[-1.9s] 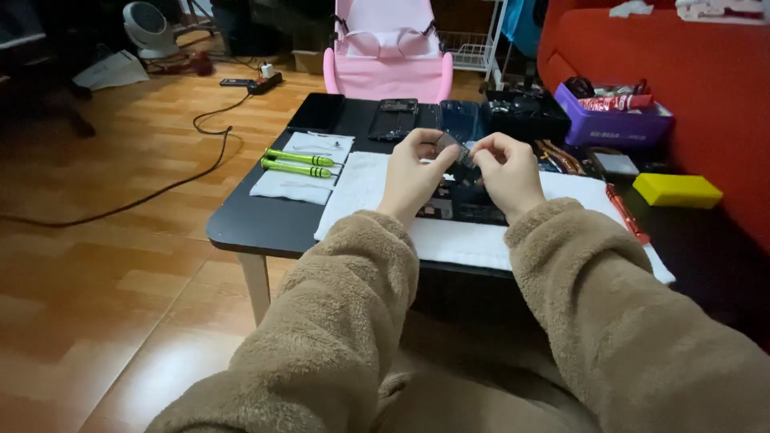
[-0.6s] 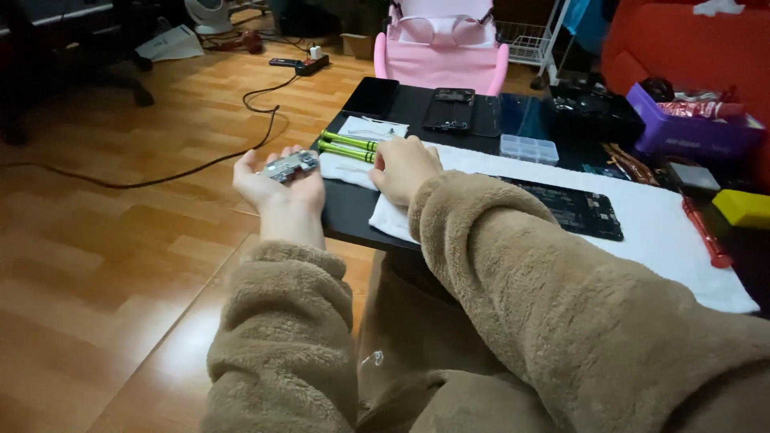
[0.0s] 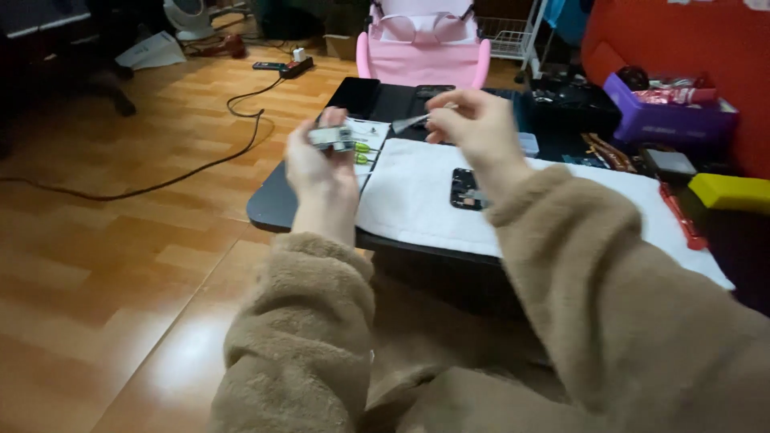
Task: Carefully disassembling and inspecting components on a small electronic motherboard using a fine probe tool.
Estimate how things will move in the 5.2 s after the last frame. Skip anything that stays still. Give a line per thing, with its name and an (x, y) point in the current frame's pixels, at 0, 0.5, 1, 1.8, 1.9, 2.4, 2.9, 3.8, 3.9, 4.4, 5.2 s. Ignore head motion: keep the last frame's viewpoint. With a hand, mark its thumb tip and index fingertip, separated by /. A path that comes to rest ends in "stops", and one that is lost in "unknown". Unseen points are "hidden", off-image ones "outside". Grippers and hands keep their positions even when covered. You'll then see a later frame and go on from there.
small phone motherboard: (331, 138) (432, 151) (439, 149) stops
white cotton swab: (415, 120) (476, 150) (492, 149) stops
left hand: (308, 124)/(319, 118) (430, 120)/(436, 118) (441, 125)/(446, 114) (445, 128)/(447, 120) stops
right hand: (434, 118)/(430, 104) (492, 127)/(485, 135) (467, 149)/(468, 164) (474, 161)/(470, 161) stops

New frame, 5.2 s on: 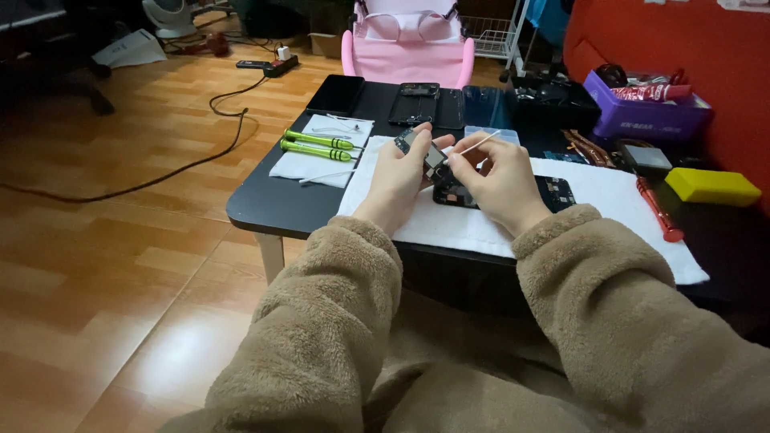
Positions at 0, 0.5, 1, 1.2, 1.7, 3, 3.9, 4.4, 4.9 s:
white cotton swab: (473, 147) (474, 149) (467, 151) (466, 152) (464, 153) (462, 154) (461, 156) (464, 151) (464, 151)
left hand: (428, 130)/(431, 123) (419, 125)/(426, 118) stops
right hand: (451, 159)/(450, 160) (450, 160)/(445, 160) (445, 161)/(441, 161) (444, 162)/(441, 163) (443, 163)/(441, 162) (438, 168)/(435, 166) (440, 171)/(434, 169) (444, 160)/(442, 161) (440, 162)/(439, 162)

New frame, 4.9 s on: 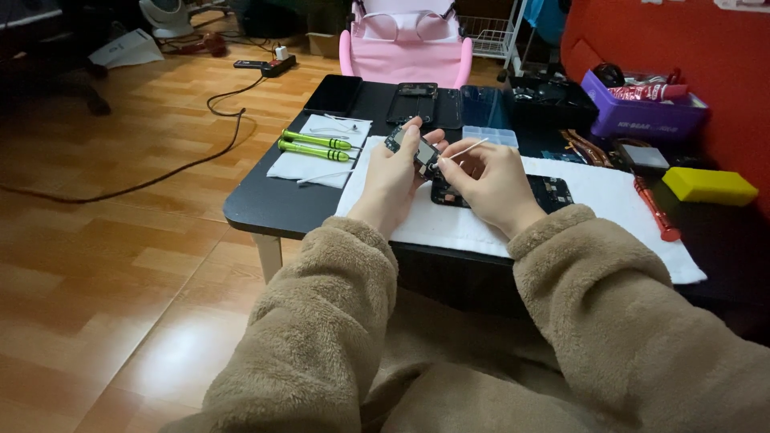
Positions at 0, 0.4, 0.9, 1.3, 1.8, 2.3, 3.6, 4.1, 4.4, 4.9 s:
right hand: (438, 163)/(437, 163) (454, 150)/(452, 151) (447, 155)/(443, 154) stops

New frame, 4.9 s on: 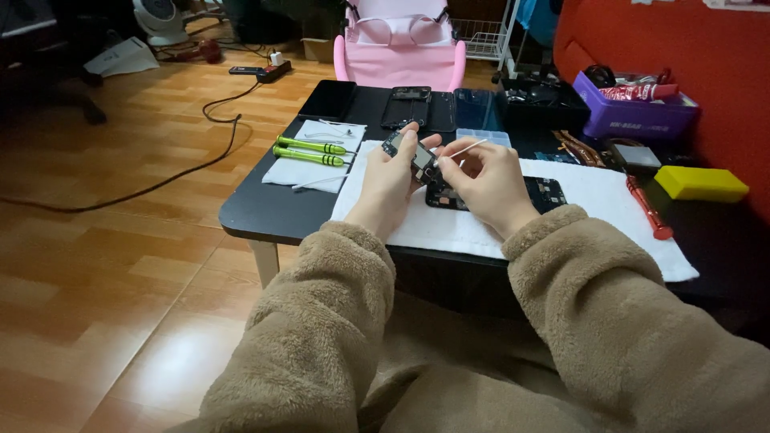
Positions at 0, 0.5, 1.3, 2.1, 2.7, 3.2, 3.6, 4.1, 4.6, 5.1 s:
small phone motherboard: (411, 156) (412, 156) (412, 157) (412, 156) (411, 155) (410, 155) (410, 155) (406, 153) (276, 122) (357, 126)
left hand: (412, 132)/(416, 124) (413, 133)/(417, 124) (413, 133)/(416, 123) (412, 131)/(418, 123) (413, 131)/(417, 124) (412, 130)/(416, 123) (413, 132)/(417, 123) (403, 127)/(408, 124) (269, 118)/(271, 104) (367, 124)/(351, 99)
right hand: (440, 162)/(436, 159) (440, 161)/(436, 160) (441, 160)/(436, 157) (441, 165)/(437, 167) (437, 168)/(433, 166) (431, 172)/(429, 171) (433, 173)/(431, 172) (436, 166)/(439, 177) (355, 189)/(370, 198) (384, 144)/(389, 133)

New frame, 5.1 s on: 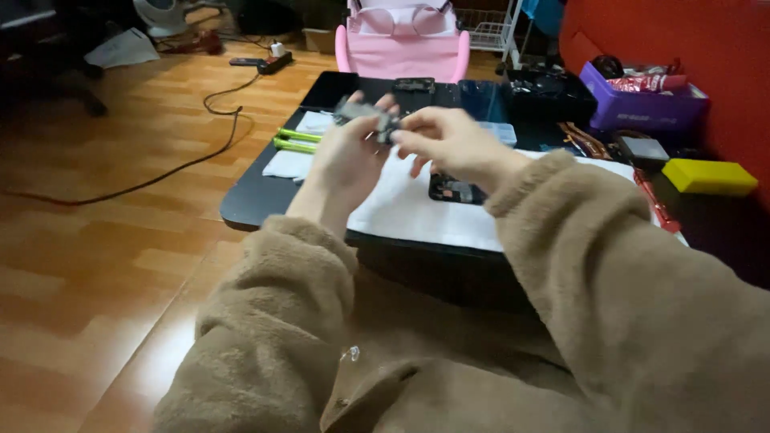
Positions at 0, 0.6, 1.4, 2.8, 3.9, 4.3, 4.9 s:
small phone motherboard: (367, 120) (462, 133) (454, 144) (453, 152) (455, 150) stops
left hand: (378, 118)/(361, 92) (471, 131)/(468, 129) (461, 151)/(463, 133) (458, 161)/(472, 134) (452, 161)/(453, 122) (454, 159)/(455, 122) (448, 159)/(453, 122)
right hand: (396, 138)/(400, 127) (488, 141)/(487, 135) (470, 139)/(467, 134) (451, 153)/(467, 141) (451, 159)/(471, 143) stops

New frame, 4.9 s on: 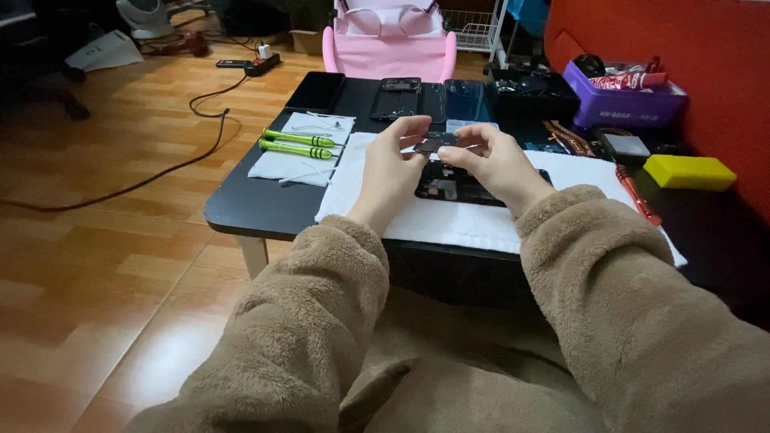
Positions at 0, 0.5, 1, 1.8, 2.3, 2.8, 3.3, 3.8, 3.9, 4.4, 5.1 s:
small phone motherboard: (437, 143) (437, 142) (438, 142) (439, 142) (439, 141) (441, 141) (443, 140) (443, 141) (443, 141) (459, 136) (439, 160)
left hand: (427, 154)/(431, 117) (424, 154)/(428, 117) (427, 155)/(426, 117) (427, 153)/(426, 117) (426, 155)/(427, 120) (424, 152)/(430, 121) (426, 153)/(429, 127) (419, 151)/(431, 128) (419, 148)/(431, 126) (406, 150)/(421, 122) (397, 150)/(415, 127)
right hand: (433, 150)/(453, 136) (436, 149)/(454, 135) (434, 150)/(452, 136) (435, 152)/(456, 135) (437, 151)/(456, 134) (439, 150)/(459, 134) (441, 145)/(461, 133) (439, 148)/(462, 135) (439, 149)/(462, 136) (447, 141)/(471, 125) (439, 172)/(448, 136)

